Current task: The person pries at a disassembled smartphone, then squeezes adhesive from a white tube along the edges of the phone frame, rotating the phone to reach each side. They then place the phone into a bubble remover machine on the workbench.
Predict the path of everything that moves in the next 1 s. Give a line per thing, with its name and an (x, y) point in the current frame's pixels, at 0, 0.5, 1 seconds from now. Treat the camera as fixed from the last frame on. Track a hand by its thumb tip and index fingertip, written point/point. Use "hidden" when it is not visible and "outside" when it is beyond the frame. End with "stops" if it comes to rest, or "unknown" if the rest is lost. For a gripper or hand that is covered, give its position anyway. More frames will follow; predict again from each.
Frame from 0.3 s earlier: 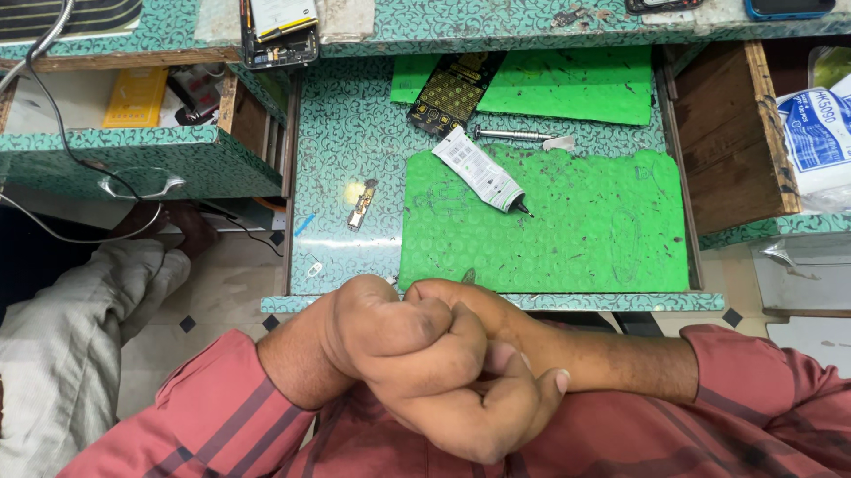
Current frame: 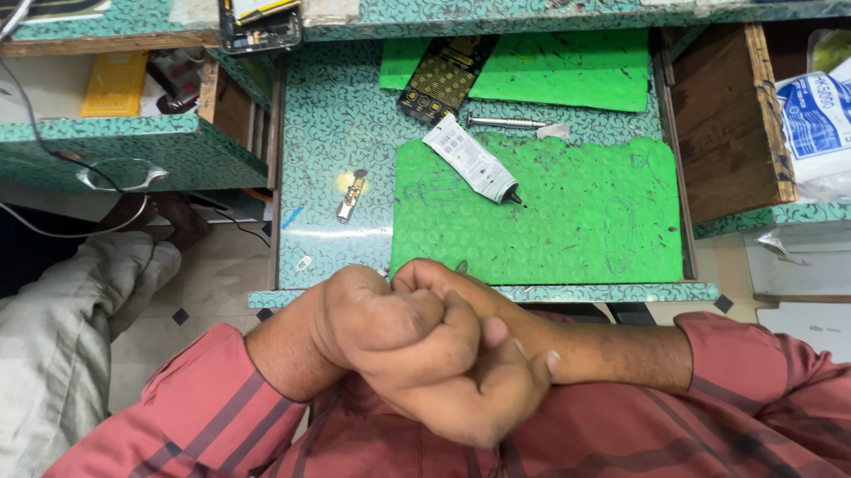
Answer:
left hand: (467, 310)/(522, 350) (472, 297)/(513, 329) (492, 295)/(535, 345)
right hand: (406, 321)/(416, 324) (423, 314)/(426, 327) (440, 309)/(439, 316)

